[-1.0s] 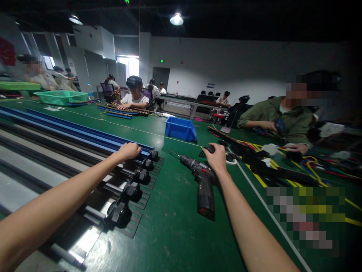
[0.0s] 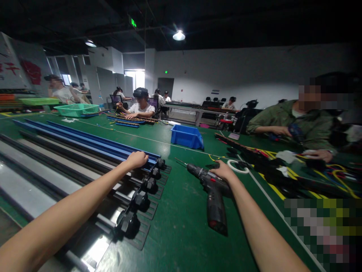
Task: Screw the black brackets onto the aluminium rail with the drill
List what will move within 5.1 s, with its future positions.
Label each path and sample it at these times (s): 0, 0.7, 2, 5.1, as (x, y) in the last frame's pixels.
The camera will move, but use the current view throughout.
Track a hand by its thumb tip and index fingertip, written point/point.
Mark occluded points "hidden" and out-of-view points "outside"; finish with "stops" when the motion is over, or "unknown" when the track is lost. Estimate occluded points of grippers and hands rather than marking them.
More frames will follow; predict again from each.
black plastic bracket: (215, 166) (221, 163) (186, 170) (186, 181)
right hand: (211, 169)/(214, 162) (214, 162)/(220, 159) (180, 174)/(182, 168) outside/(134, 238)

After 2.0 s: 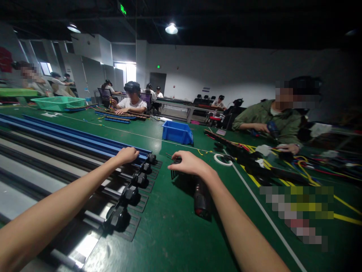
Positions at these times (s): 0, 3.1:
black plastic bracket: (176, 164) (172, 172)
right hand: (170, 168)/(173, 162) (118, 260)/(122, 228)

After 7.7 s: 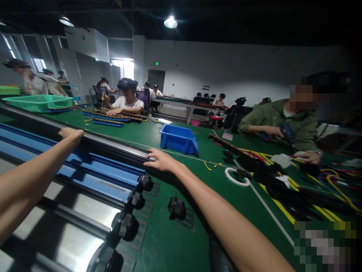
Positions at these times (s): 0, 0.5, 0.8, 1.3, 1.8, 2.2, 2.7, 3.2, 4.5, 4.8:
long aluminium rail with black edges: (79, 136) (75, 142) (68, 145) (77, 149) (77, 152) (75, 152) (76, 152) (75, 154) (61, 158) (61, 158)
right hand: (146, 164)/(147, 159) (144, 170)/(148, 168) (153, 163)/(153, 161) (156, 183)/(156, 177) (154, 186)/(149, 179) (154, 186)/(148, 177) (156, 185)/(152, 181) (158, 178)/(154, 175) outside outside

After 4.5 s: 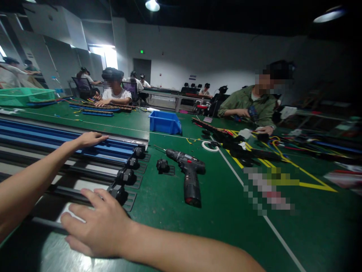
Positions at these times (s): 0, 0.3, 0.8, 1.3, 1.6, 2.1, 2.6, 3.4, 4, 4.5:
left hand: (107, 138)/(104, 138) (108, 138)/(103, 140) (107, 139)/(100, 143) (104, 141)/(98, 145) (103, 142)/(97, 147) (100, 144)/(93, 150) (99, 146)/(93, 150) (100, 145)/(96, 150) (99, 145)/(96, 149) (95, 144)/(89, 149)
right hand: (70, 238)/(70, 219) (69, 239)/(73, 221) (65, 244)/(69, 226) (53, 262)/(58, 242) outside/(49, 255) outside outside (161, 170)/(162, 157) outside/(34, 268) outside

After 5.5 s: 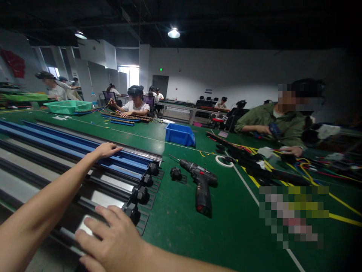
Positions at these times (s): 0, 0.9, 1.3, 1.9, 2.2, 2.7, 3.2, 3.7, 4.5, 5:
black plastic bracket: (177, 175) (176, 171) (171, 164) (161, 160) stops
black cordless drill: (201, 180) (201, 180) (201, 180) (201, 180) (201, 180) (201, 180) (201, 180) (201, 180) (202, 180) (210, 177)
left hand: (122, 149)/(116, 153) (151, 155)/(148, 156) (157, 157)/(153, 162) (157, 157)/(154, 162) (157, 157)/(153, 162) (158, 156)/(153, 162) (162, 154)/(159, 157) (168, 163)/(165, 162) (165, 161)/(160, 163) (162, 159)/(158, 161)
right hand: (80, 268)/(79, 237) (175, 175)/(174, 169) (171, 169)/(170, 164) (163, 165)/(163, 161) (162, 168)/(164, 160) (205, 159)/(205, 159) (201, 148)/(200, 150) (168, 158)/(166, 159) (198, 179)/(207, 192) (213, 181)/(210, 185)

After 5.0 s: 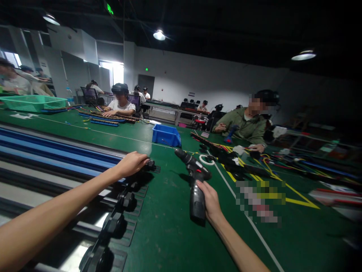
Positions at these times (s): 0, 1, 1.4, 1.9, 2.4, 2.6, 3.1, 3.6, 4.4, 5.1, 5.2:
black cordless drill: (196, 177) (191, 192) (192, 192) (191, 192) (192, 192) (191, 192) (192, 192) (193, 193) (194, 170) (190, 162) (190, 162)
right hand: (199, 180)/(196, 184) (188, 186)/(181, 189) (188, 186)/(180, 189) (189, 187)/(180, 190) (189, 188)/(180, 190) (189, 187)/(179, 190) (189, 187)/(180, 190) (189, 186)/(178, 184) (193, 168)/(184, 168) stops

